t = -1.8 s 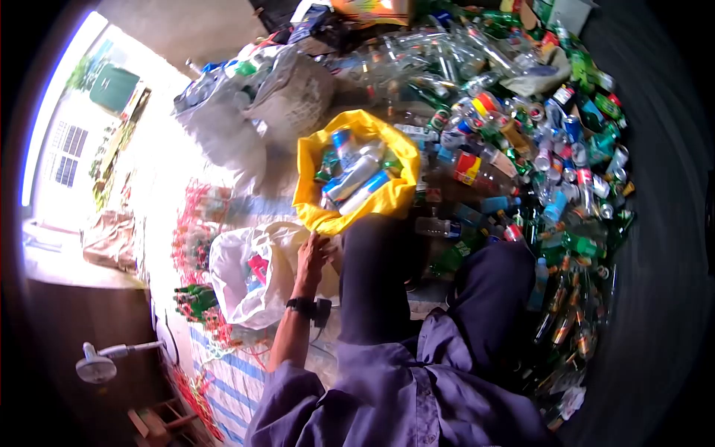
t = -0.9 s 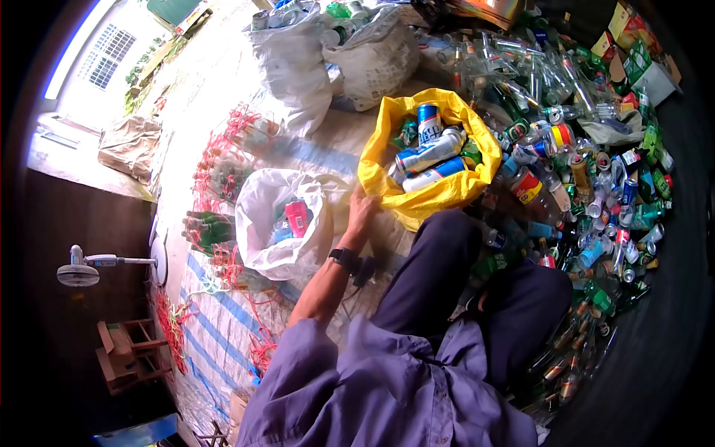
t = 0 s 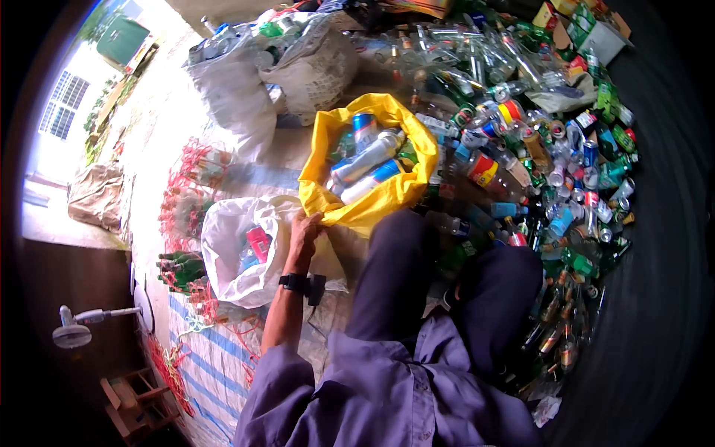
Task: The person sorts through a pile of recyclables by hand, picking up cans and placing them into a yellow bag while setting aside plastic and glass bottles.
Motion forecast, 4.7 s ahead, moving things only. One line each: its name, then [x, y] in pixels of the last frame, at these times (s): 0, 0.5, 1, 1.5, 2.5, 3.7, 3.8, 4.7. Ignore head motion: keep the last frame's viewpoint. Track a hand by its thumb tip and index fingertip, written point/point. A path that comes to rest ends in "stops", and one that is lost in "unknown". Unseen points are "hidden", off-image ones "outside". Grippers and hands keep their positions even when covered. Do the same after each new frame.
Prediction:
gold can: [534, 146] [534, 146] [534, 146] [534, 146] [534, 146] [528, 140] [521, 139] [389, 108]
left hand: [319, 209]/[322, 204] [314, 199]/[317, 201] [321, 206]/[323, 204] [322, 236]/[331, 238] [558, 239]/[557, 234] [527, 211]/[524, 212] [524, 203]/[520, 203] [396, 122]/[377, 108]
right hand: [472, 329]/[477, 327] [469, 333]/[474, 332] [467, 339]/[471, 338] [467, 343]/[470, 343] [537, 248]/[540, 249] [522, 140]/[535, 124] [519, 130]/[533, 118] [432, 99]/[430, 111]

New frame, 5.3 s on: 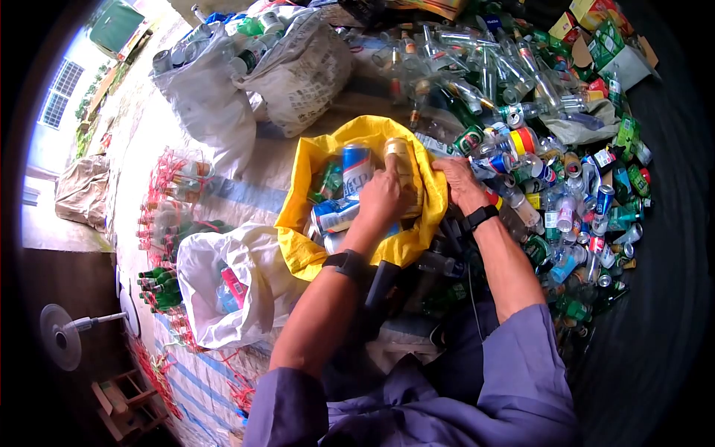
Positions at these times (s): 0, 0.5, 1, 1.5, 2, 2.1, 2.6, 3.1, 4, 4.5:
gold can: [400, 173] [405, 177] [408, 178] [413, 186] stops
left hand: [410, 183]/[390, 153] [413, 183]/[387, 153] [403, 179]/[390, 163] [299, 160]/[304, 163] [289, 159]/[292, 159] [275, 151]/[278, 150] [275, 167]/[279, 169] [248, 195]/[249, 194] [278, 134]/[271, 129] [344, 176]/[347, 166]
right hand: [431, 163]/[429, 163] [440, 146]/[429, 135] [440, 146]/[432, 136] [453, 151]/[444, 140] [450, 152]/[442, 150] [459, 150]/[452, 146] [460, 146]/[452, 151] [464, 150]/[456, 154] [457, 150]/[448, 155] [457, 156]/[449, 157]

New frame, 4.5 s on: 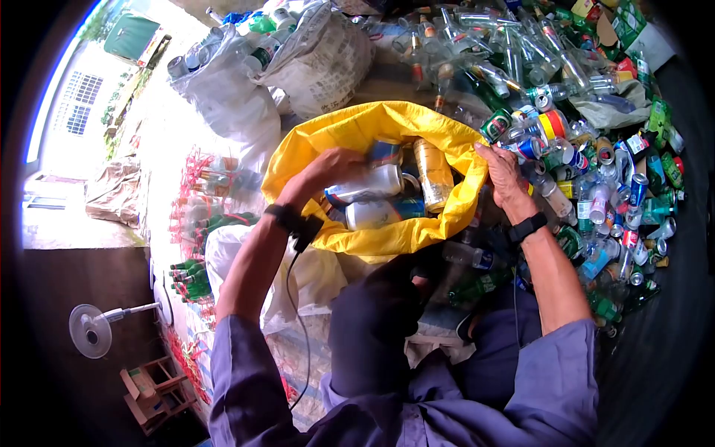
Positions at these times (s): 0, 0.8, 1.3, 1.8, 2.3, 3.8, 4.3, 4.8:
green can: hidden hidden hidden hidden [607, 250] [484, 150] [351, 157] [351, 157]
left hand: [361, 166]/[364, 156] [403, 172]/[397, 148] [549, 330]/[545, 286] [513, 239]/[514, 231] [524, 255]/[521, 248] [546, 324]/[545, 312] [513, 301]/[514, 292] [492, 249]/[496, 250]
right hand: [478, 142]/[470, 143] [516, 139]/[501, 153] [583, 204]/[579, 210] [613, 234]/[610, 241] [604, 241]/[611, 246] [486, 160]/[488, 133] [456, 172]/[456, 161] [566, 256]/[574, 247]

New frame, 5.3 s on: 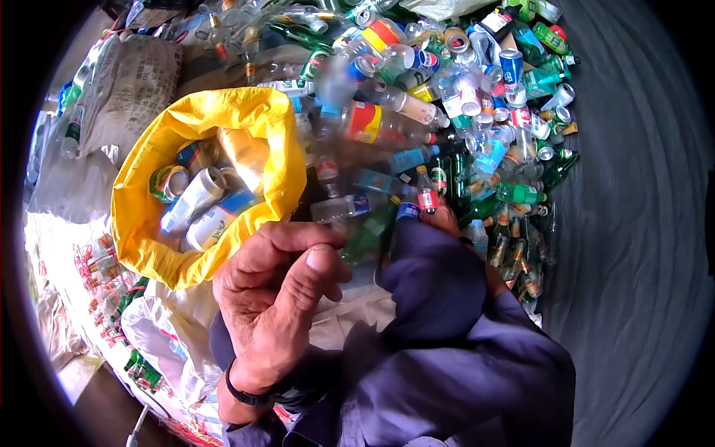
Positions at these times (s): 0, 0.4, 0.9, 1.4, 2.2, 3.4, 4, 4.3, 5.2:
tall white can with blue lettering: hidden hidden hidden hidden [495, 135] [465, 150] [403, 226] [375, 224] [162, 205]
clear bottle with light blue label: [490, 156] [490, 156] [503, 143] [480, 148] [401, 172] stops
clear bottle with orange label: hidden hidden [486, 104] [486, 104] [468, 129] [443, 132] stops
left hand: [323, 248]/[331, 236] [351, 233]/[355, 227] [371, 241]/[370, 233] [389, 244]/[388, 237] [403, 264]/[396, 256] [421, 270]/[417, 256] [436, 267]/[397, 186] [399, 270]/[377, 197] [176, 214]/[187, 190]
right hand: [421, 210]/[436, 190] [422, 209]/[429, 198] [483, 154]/[504, 150] [460, 162]/[482, 152] [474, 137]/[487, 144] [470, 159]/[464, 156] [453, 271]/[411, 218] [402, 271]/[387, 216] [313, 210]/[311, 215]

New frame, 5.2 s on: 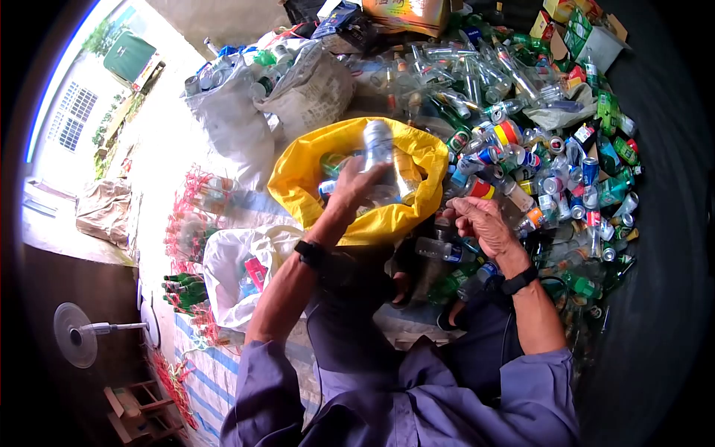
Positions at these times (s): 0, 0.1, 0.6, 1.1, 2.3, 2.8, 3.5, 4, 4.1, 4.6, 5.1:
tall blue and silver can: [590, 174] [590, 174] [590, 174] [590, 174] [590, 174] [590, 174] [590, 174] [590, 174] [590, 174] [589, 180] [562, 210]
clear bottle with orange label: [533, 218] [533, 218] [533, 218] [533, 218] [533, 218] [533, 218] [532, 220] [524, 235] [517, 232] stops
left hand: [387, 162]/[385, 161] [377, 164]/[374, 158] [401, 176]/[404, 151] [399, 159]/[396, 141] [500, 205]/[500, 203] [511, 218]/[511, 218] [498, 228]/[499, 224] [501, 233]/[500, 231] [502, 233]/[500, 231] [509, 225]/[503, 227] [510, 230]/[507, 230]
right hand: [459, 196]/[451, 206] [452, 197]/[445, 209] [438, 212]/[432, 218] [431, 229]/[427, 228] [568, 228]/[559, 223] [550, 231]/[548, 235] [520, 222]/[521, 227] [533, 234]/[536, 243] [556, 220]/[563, 224] [580, 190]/[597, 184] [555, 216]/[566, 216]

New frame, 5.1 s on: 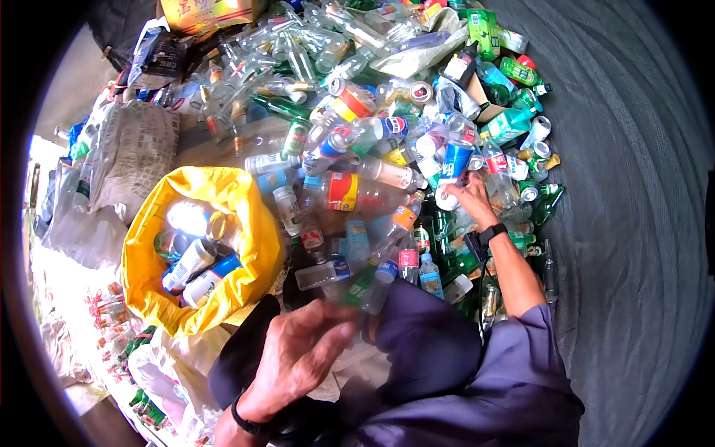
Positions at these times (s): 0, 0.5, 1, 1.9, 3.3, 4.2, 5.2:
yellow bag: [201, 249] [201, 249] [201, 249] [201, 249] [201, 249] [202, 252] [166, 294]
tall blue and silver can: [452, 173] [362, 221] [281, 279] [158, 292] [149, 244] [157, 247] [157, 247]
left hand: [352, 327]/[353, 314] [374, 316]/[339, 252] [306, 325]/[285, 285] [163, 302]/[153, 300] [153, 267]/[132, 246] [140, 314]/[127, 299] outside/[399, 444]
right hand: [446, 186]/[460, 177] [388, 275]/[385, 239] [308, 339]/[312, 302] [417, 407]/[359, 417] [295, 365]/[294, 355] [286, 361]/[287, 351] [285, 350]/[288, 338]

